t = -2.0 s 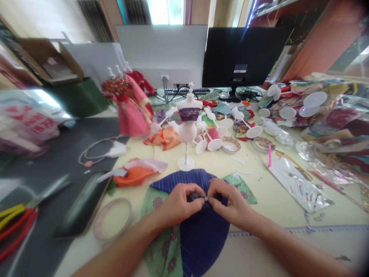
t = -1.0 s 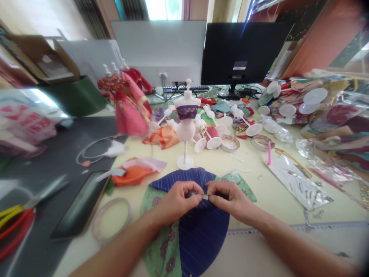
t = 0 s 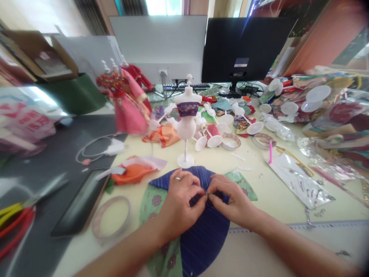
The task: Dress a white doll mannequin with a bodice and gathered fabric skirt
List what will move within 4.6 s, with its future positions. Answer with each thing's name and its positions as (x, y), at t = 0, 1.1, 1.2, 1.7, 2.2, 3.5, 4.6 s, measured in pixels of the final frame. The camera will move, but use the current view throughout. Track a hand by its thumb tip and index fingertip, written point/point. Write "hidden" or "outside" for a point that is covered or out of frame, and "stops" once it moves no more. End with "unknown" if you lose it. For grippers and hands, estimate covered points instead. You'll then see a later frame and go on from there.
navy and green floral fabric skirt: (195, 223) (195, 224) (195, 224) (195, 224) (195, 222) (197, 213) (196, 215)
left hand: (205, 194)/(205, 197) (203, 193)/(204, 197) (203, 194)/(205, 197) (201, 193)/(203, 199) (202, 194)/(202, 200) (204, 191)/(198, 200) (202, 189)/(202, 186)
right hand: (212, 194)/(212, 201) (211, 193)/(213, 199) (211, 193)/(213, 199) (212, 193)/(214, 199) (213, 189)/(212, 193) (231, 138)/(232, 141) (216, 200)/(214, 200)

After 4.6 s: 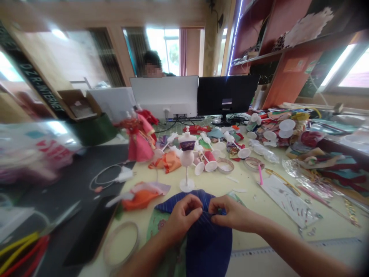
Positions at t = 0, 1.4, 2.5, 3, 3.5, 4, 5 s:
navy and green floral fabric skirt: (199, 235) (206, 229) (201, 234) (210, 236) (227, 274) outside (226, 263)
left hand: (202, 208)/(202, 207) (208, 264)/(206, 256) (202, 260)/(197, 263) outside (230, 258)/(252, 261) (247, 270)/(240, 262) (220, 241)/(228, 229)
right hand: (215, 219)/(213, 219) outside (221, 257)/(218, 258) (222, 261)/(218, 247) (268, 276)/outside (253, 243)/(234, 246) (233, 240)/(223, 223)

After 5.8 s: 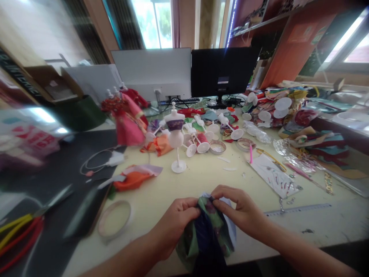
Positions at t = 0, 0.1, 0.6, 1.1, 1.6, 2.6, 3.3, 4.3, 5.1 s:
navy and green floral fabric skirt: (208, 232) (207, 232) (225, 224) (216, 214) (219, 219) (178, 175) (174, 151) stops
left hand: (206, 211)/(215, 206) (207, 211)/(216, 207) (202, 227)/(196, 226) (179, 235)/(186, 234) (201, 239)/(206, 241) (166, 152)/(164, 153) (159, 128)/(160, 129) (163, 120)/(161, 124) (177, 124)/(177, 123)
right hand: (214, 202)/(213, 206) (214, 199)/(214, 205) (260, 192)/(259, 202) (256, 213)/(259, 223) (254, 222)/(258, 232) (205, 147)/(207, 151) (195, 129)/(196, 132) (184, 122)/(187, 126) (180, 127)/(180, 129)

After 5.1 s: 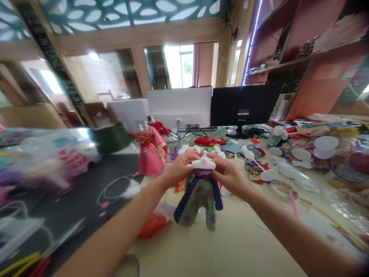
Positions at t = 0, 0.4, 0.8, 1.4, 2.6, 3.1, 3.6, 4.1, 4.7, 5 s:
navy and green floral fabric skirt: (200, 200) (199, 205) (203, 211) (200, 226) (219, 247) (223, 249) (215, 264) (214, 275) (210, 276) (212, 273)
white doll mannequin with purple bodice: (202, 185) (199, 187) (197, 189) (195, 195) (219, 210) (220, 214) (218, 221) (210, 221) (208, 226) (201, 224)
left hand: (205, 168)/(204, 165) (204, 169)/(205, 166) (188, 175)/(183, 168) (200, 189)/(193, 173) (225, 211)/(228, 183) (224, 217)/(228, 187) (226, 229)/(232, 206) (216, 225)/(218, 198) (215, 233)/(219, 202) (207, 231)/(211, 202)
right hand: (208, 171)/(208, 173) (204, 176)/(203, 175) (205, 179)/(206, 182) (206, 189)/(205, 188) (246, 208)/(251, 204) (248, 214)/(250, 210) (245, 203)/(241, 202) (241, 242)/(239, 219) (233, 236)/(228, 237) (258, 232)/(258, 235)

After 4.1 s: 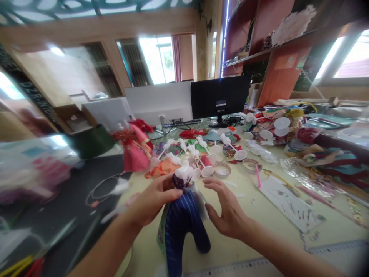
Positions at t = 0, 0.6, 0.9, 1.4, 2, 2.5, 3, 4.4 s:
navy and green floral fabric skirt: (183, 225) (183, 229) (184, 226) (188, 233) (194, 237) (198, 241) (191, 247) (193, 253)
white doll mannequin with purple bodice: (182, 192) (180, 195) (175, 195) (185, 204) (189, 208) (193, 209) (197, 212) (198, 214)
left hand: (185, 192)/(189, 174) (183, 197)/(189, 177) (177, 197)/(182, 179) (188, 210)/(194, 189) (193, 216)/(199, 192) (198, 219)/(206, 197) (200, 220)/(205, 208) (202, 219)/(205, 201)
right hand: (209, 204)/(205, 187) (205, 202)/(201, 204) (222, 195)/(222, 198) (216, 201)/(208, 208) (210, 213)/(210, 209) (208, 206)/(211, 213) (210, 215)/(206, 218) (210, 223)/(203, 223)

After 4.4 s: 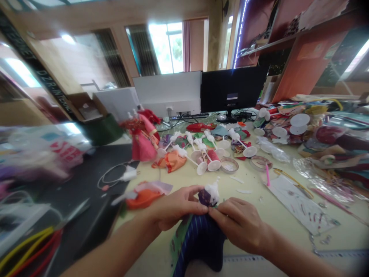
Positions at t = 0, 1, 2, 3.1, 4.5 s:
navy and green floral fabric skirt: (199, 242) (200, 242) (201, 239) (208, 238) (213, 241)
left hand: (209, 210)/(212, 194) (211, 204)/(215, 191) (208, 198)/(211, 187) (209, 218)/(213, 189) (212, 226)/(215, 193)
right hand: (217, 215)/(209, 214) (220, 213)/(212, 214) (220, 212)/(211, 212) (217, 208)/(214, 210) (216, 207)/(218, 215)

